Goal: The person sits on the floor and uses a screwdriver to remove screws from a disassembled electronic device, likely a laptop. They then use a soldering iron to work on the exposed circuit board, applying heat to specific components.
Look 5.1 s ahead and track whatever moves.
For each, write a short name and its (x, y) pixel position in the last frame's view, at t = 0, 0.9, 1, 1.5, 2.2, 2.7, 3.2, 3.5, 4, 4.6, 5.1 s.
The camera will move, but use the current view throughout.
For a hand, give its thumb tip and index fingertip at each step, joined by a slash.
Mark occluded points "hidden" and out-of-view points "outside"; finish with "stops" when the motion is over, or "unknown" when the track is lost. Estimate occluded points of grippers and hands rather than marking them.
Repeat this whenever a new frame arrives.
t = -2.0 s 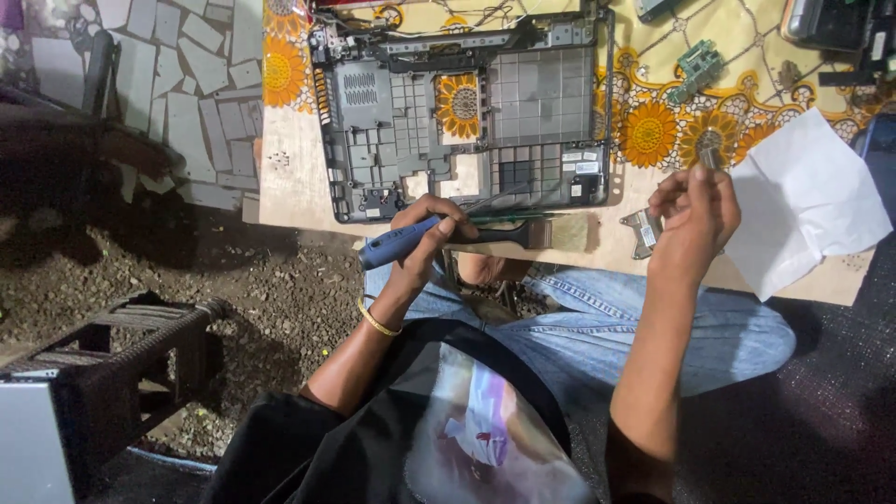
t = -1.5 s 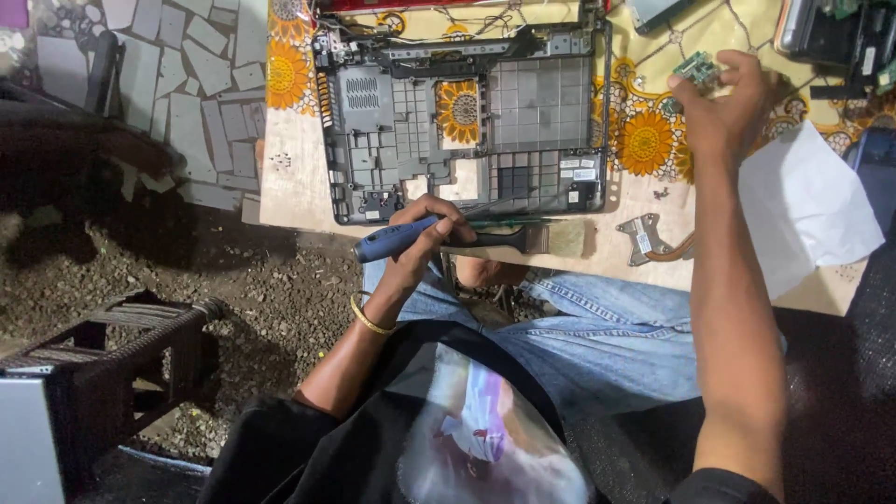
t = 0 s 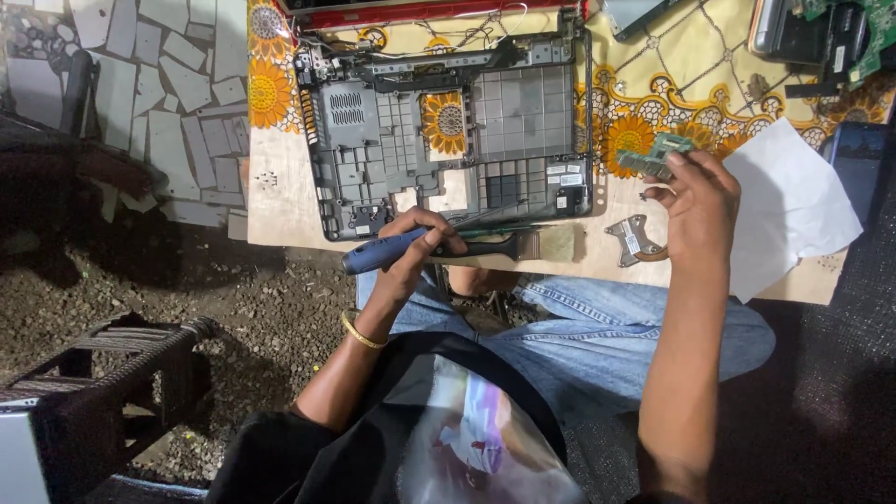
small green circuit board: (655, 157) (572, 174) stops
right hand: (669, 155)/(678, 163) (574, 167)/(583, 153) (571, 162)/(577, 146) (578, 156)/(584, 140) (572, 181)/(586, 154) (579, 177)/(585, 158) (577, 181)/(583, 157) (578, 181)/(586, 157) (580, 167)/(587, 155) (584, 184)/(615, 171) (502, 233)/(494, 224)

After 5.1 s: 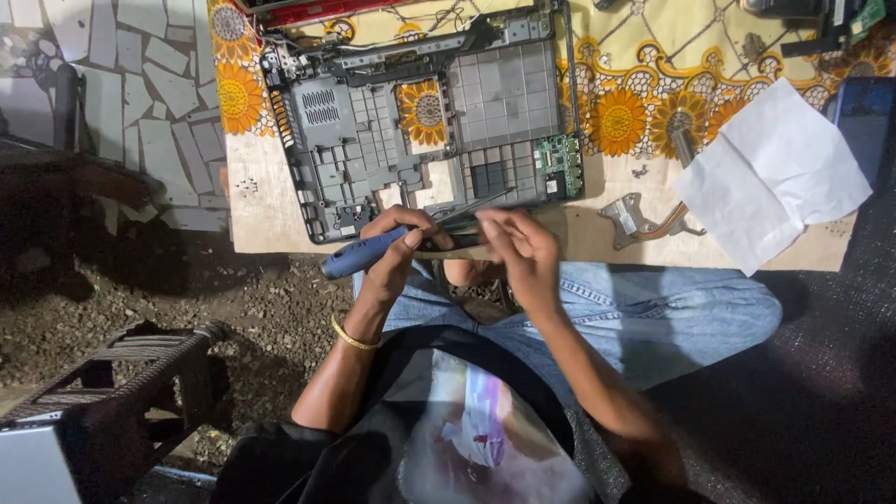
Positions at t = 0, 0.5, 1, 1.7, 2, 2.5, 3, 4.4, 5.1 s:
blue-handled screwdriver: (416, 235) (444, 235) (492, 241) (503, 242) stops
left hand: (418, 229)/(435, 229) (445, 252)/(442, 196) (414, 198)/(421, 189) (542, 169)/(554, 147) (543, 174)/(551, 165) (541, 166)/(556, 161) (541, 174)/(554, 173) (550, 175)/(552, 178) (555, 170)/(548, 177)
right hand: (490, 223)/(482, 213) (497, 193)/(481, 203) (507, 207)/(490, 212) (551, 212)/(533, 209) stops

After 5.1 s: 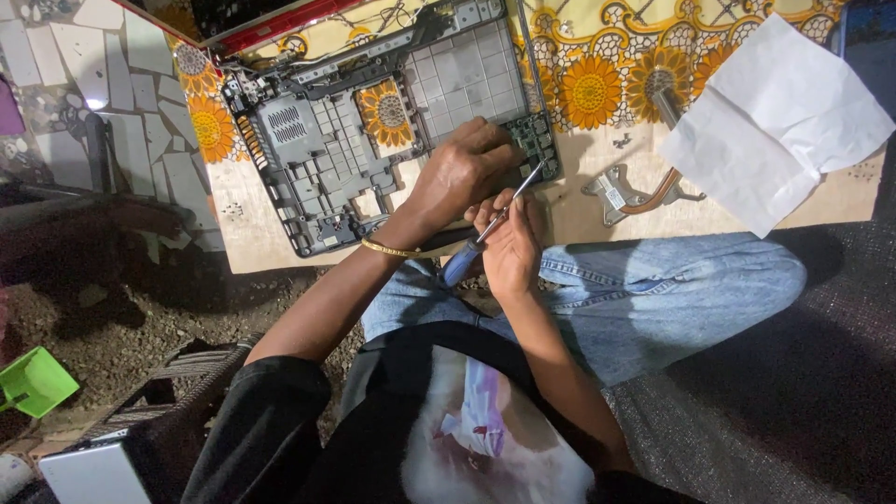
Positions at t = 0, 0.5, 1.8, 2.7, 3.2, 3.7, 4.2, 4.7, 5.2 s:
blue-handled screwdriver: (486, 234) (486, 237) (624, 215) (590, 87) (586, 90) (595, 90) (584, 86) (593, 82) (594, 90)
left hand: (519, 156)/(514, 164) (515, 150)/(519, 159) (521, 153)/(518, 141) (519, 158)/(515, 137) (501, 142)/(517, 142) (511, 156)/(514, 145) (519, 155)/(506, 150) (512, 156)/(515, 144) (499, 167)/(519, 134)
right hand: (526, 200)/(506, 202) (525, 201)/(509, 203) (668, 160)/(640, 168) (572, 84)/(594, 77) (536, 165)/(560, 126) (538, 164)/(565, 135) (533, 165)/(557, 145) (534, 158)/(561, 147) (529, 167)/(558, 158)

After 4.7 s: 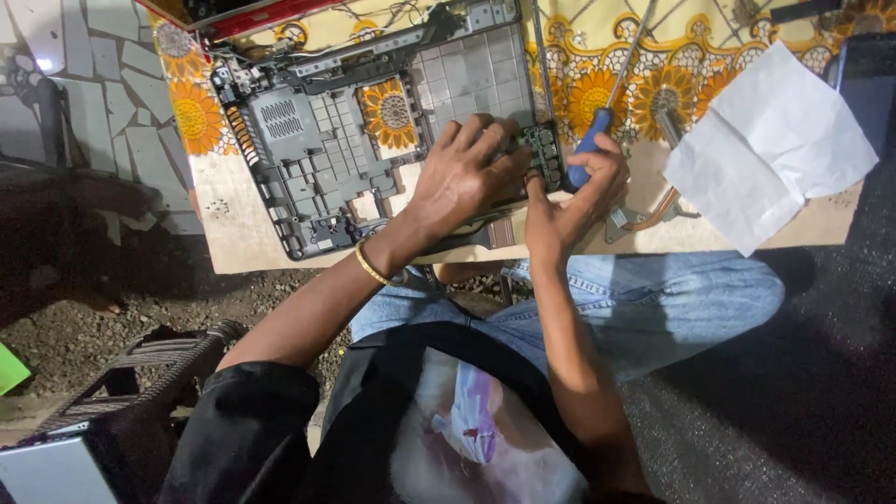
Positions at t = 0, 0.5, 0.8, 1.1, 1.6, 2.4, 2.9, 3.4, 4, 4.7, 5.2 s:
left hand: (519, 167)/(524, 156) (504, 176)/(528, 146) (492, 180)/(528, 145) (495, 189)/(514, 154) (517, 198)/(529, 147) (495, 199)/(523, 156) (509, 208)/(526, 164) (513, 208)/(535, 163) (547, 201)/(543, 153) (490, 228)/(489, 202) (483, 224)/(485, 207)
right hand: (542, 172)/(572, 166) (537, 181)/(569, 177) (535, 175)/(569, 177) (536, 171)/(564, 170) (539, 174)/(561, 172) (545, 132)/(558, 125) (546, 133)/(555, 127) (541, 127)/(558, 126) (559, 132)/(560, 122) (596, 155)/(599, 131) (567, 170)/(574, 148)

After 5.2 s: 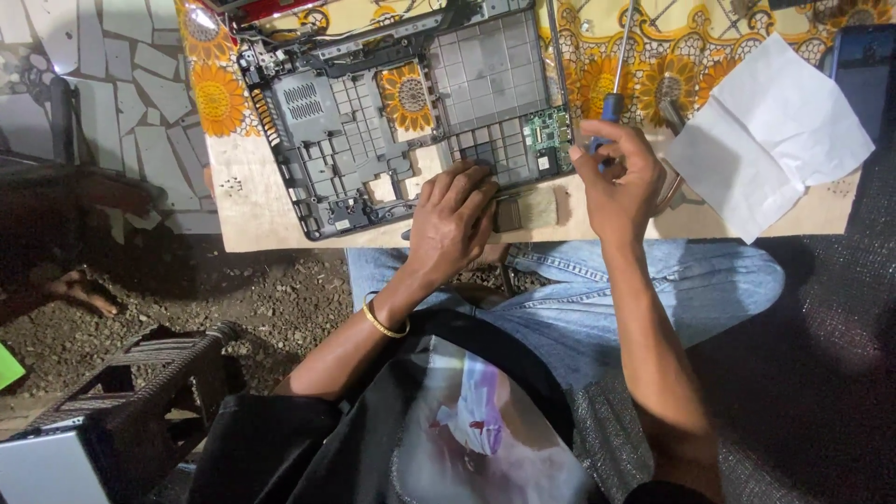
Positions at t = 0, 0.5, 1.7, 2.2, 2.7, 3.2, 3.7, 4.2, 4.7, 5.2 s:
blue-handled screwdriver: (615, 91) (616, 89) (627, 93) (560, 153) (538, 154) (493, 135) (477, 132) (486, 133) stops
left hand: (496, 202)/(498, 186) (491, 200)/(497, 187) (489, 207)/(493, 188) (513, 226)/(498, 174) (499, 212)/(488, 182) (477, 208)/(475, 180) (469, 213)/(470, 183) stops
right hand: (578, 148)/(585, 125) (551, 131)/(567, 102) (615, 92)/(640, 73) (540, 153)/(553, 134) (681, 78)/(648, 61) (617, 113)/(609, 107) (573, 131)/(580, 115) (558, 86)/(556, 86) (561, 69)/(558, 74) (621, 53)/(609, 60)

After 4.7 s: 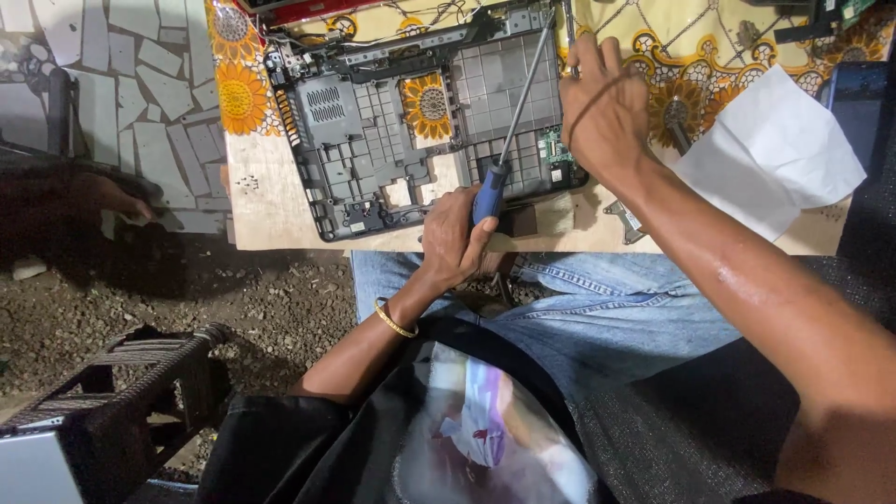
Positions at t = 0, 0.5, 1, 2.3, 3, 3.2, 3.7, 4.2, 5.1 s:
blue-handled screwdriver: (507, 146) (507, 139) (506, 134) (437, 189) (457, 176) (456, 174) (466, 184) (438, 160) (447, 176)
left hand: (489, 221)/(486, 197) (489, 218)/(486, 192) (483, 213)/(483, 189) (368, 215)/(371, 183) (396, 200)/(392, 168) (393, 200)/(389, 168) (423, 225)/(411, 184) (350, 171)/(373, 153) (364, 179)/(385, 164)
right hand: (577, 86)/(573, 90) (635, 74)/(624, 79) (634, 118)/(634, 118) (554, 134)/(541, 159) (553, 133)/(544, 165) (554, 133)/(544, 163) (556, 131)/(542, 162) (624, 126)/(583, 151) (567, 170)/(560, 167)

